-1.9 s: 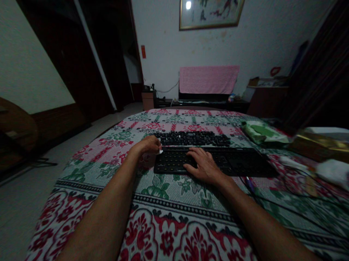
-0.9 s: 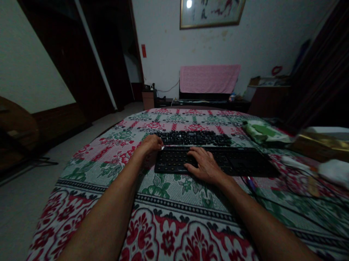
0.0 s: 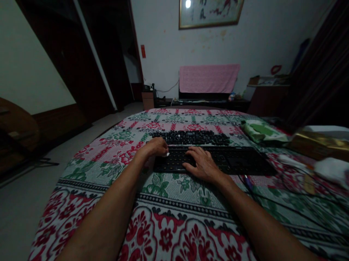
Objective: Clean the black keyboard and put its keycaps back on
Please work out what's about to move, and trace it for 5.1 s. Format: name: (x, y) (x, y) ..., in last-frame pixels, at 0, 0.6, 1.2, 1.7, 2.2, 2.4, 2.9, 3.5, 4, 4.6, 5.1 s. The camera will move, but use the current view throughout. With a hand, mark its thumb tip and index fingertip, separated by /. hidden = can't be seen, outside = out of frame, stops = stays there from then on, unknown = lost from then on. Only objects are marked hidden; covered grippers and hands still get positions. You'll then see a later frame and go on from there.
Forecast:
small crumpled white wipe: (167, 154) (177, 156) (168, 156) (167, 155) (174, 157) (173, 157) (164, 157) (174, 159) (175, 159) (175, 160) (172, 161)
left hand: (166, 154)/(168, 154) (175, 156)/(177, 155) (165, 157)/(168, 157) (164, 155)/(167, 156) (172, 156)/(174, 157) (170, 155)/(175, 156) (161, 158)/(164, 157) (171, 158)/(174, 158) (173, 159)/(176, 158) (175, 160)/(177, 160) (169, 161)/(172, 161)
right hand: (186, 164)/(186, 155) (185, 164)/(186, 155) (184, 169)/(185, 154) (185, 174)/(185, 155) (185, 175)/(185, 154) (185, 175)/(185, 154) (185, 174)/(185, 155) (185, 175)/(185, 155) (185, 175)/(185, 154) (188, 176)/(186, 154) (188, 175)/(186, 154)

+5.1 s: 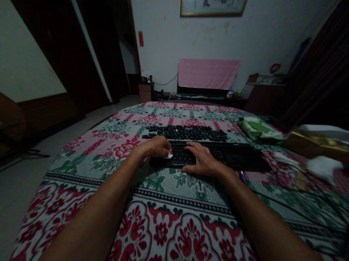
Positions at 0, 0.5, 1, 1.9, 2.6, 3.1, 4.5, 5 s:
small crumpled white wipe: (169, 156) (166, 159) (164, 161) (163, 160) (175, 157) (175, 157) (190, 153) (196, 154)
left hand: (166, 156)/(169, 156) (161, 158)/(164, 160) (161, 161)/(164, 162) (160, 159)/(162, 161) (174, 156)/(174, 158) (175, 155)/(174, 158) (180, 141)/(179, 142) (175, 142)/(175, 142)
right hand: (184, 170)/(184, 149) (184, 170)/(184, 150) (184, 170)/(184, 149) (212, 146)/(207, 144) (232, 148)/(225, 143) (223, 147)/(216, 144) (195, 154)/(193, 153) (201, 154)/(200, 153)

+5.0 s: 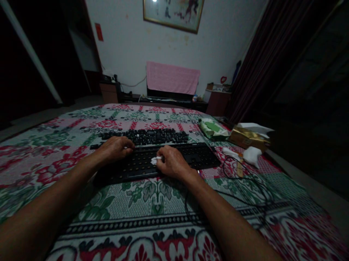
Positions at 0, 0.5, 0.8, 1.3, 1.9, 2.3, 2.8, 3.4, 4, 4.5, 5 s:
small crumpled white wipe: (155, 160) (149, 161) (138, 162) (137, 165) (117, 169) (117, 170) (98, 176) (98, 174) (100, 181) (121, 176) (130, 172)
left hand: (132, 150)/(134, 149) (125, 152)/(125, 148) (124, 152)/(124, 149) (118, 151)/(122, 149) (114, 151)/(122, 149) stops
right hand: (160, 159)/(159, 158) (154, 163)/(149, 159) (145, 163)/(140, 160) (145, 164)/(139, 162) (124, 170)/(118, 168) (123, 171)/(116, 170) (103, 176)/(101, 178) (107, 170)/(97, 172) (109, 179)/(100, 179) (130, 173)/(121, 174) (135, 173)/(131, 173)

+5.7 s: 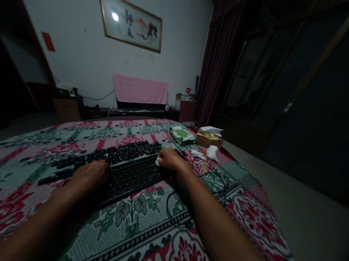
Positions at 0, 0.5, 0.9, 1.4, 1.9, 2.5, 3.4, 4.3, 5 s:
small crumpled white wipe: (158, 162) (179, 148) (182, 149) (185, 150) stops
black keyboard: (136, 178) (136, 178) (136, 178) (136, 178) (136, 178) (142, 173) (129, 178) (118, 181) (116, 181)
left hand: (106, 171)/(104, 177) (132, 167)/(131, 170) (131, 169)/(130, 171) (131, 170)/(131, 170) (131, 169)/(131, 169) (118, 164)/(121, 161) (61, 188)/(74, 180) (44, 192)/(53, 188) (42, 193)/(51, 188)
right hand: (160, 160)/(159, 160) (180, 147)/(179, 147) (193, 150)/(192, 146) (189, 151)/(189, 150) (190, 152)/(191, 148) (175, 145)/(174, 142) (168, 153)/(170, 155) (163, 155)/(164, 152) (163, 155)/(163, 153)

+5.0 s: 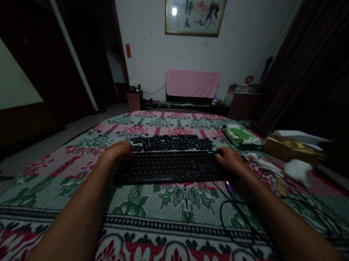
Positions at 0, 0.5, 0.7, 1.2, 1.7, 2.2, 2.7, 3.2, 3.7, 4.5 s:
black keycap: hidden hidden hidden hidden hidden (131, 146) (141, 151) (140, 156) (140, 159) (145, 158)
left hand: (128, 158)/(132, 157) (128, 156)/(132, 154) (128, 156)/(132, 154) (126, 147)/(127, 144) (129, 153)/(129, 147) (130, 150)/(129, 146) (138, 156)/(141, 151) (137, 161)/(142, 156) (137, 163)/(142, 161) (131, 155)/(134, 151)
right hand: (217, 154)/(216, 152) (218, 153)/(217, 151) (217, 153)/(217, 151) (207, 153)/(205, 149) (202, 156)/(199, 154) (178, 156)/(174, 152) (147, 158)/(145, 151) (144, 162)/(140, 153) (144, 161)/(140, 157) (148, 161)/(146, 157)

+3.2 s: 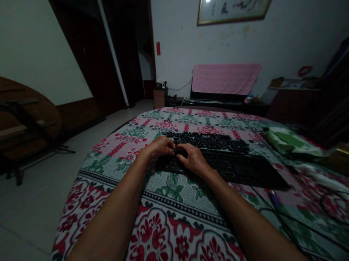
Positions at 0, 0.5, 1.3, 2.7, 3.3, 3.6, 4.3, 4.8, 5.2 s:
black keycap: (175, 149) (175, 152) (179, 152) (176, 161) (176, 162) (174, 161) (163, 167) stops
left hand: (172, 154)/(176, 150) (173, 155)/(176, 154) (165, 147)/(167, 145) (171, 148)/(171, 145) (173, 149)/(174, 147) stops
right hand: (179, 155)/(176, 147) (179, 155)/(175, 150) (182, 155)/(180, 151) (180, 165)/(177, 162) (179, 166)/(177, 162) (176, 164)/(174, 161) (167, 167)/(164, 168) stops

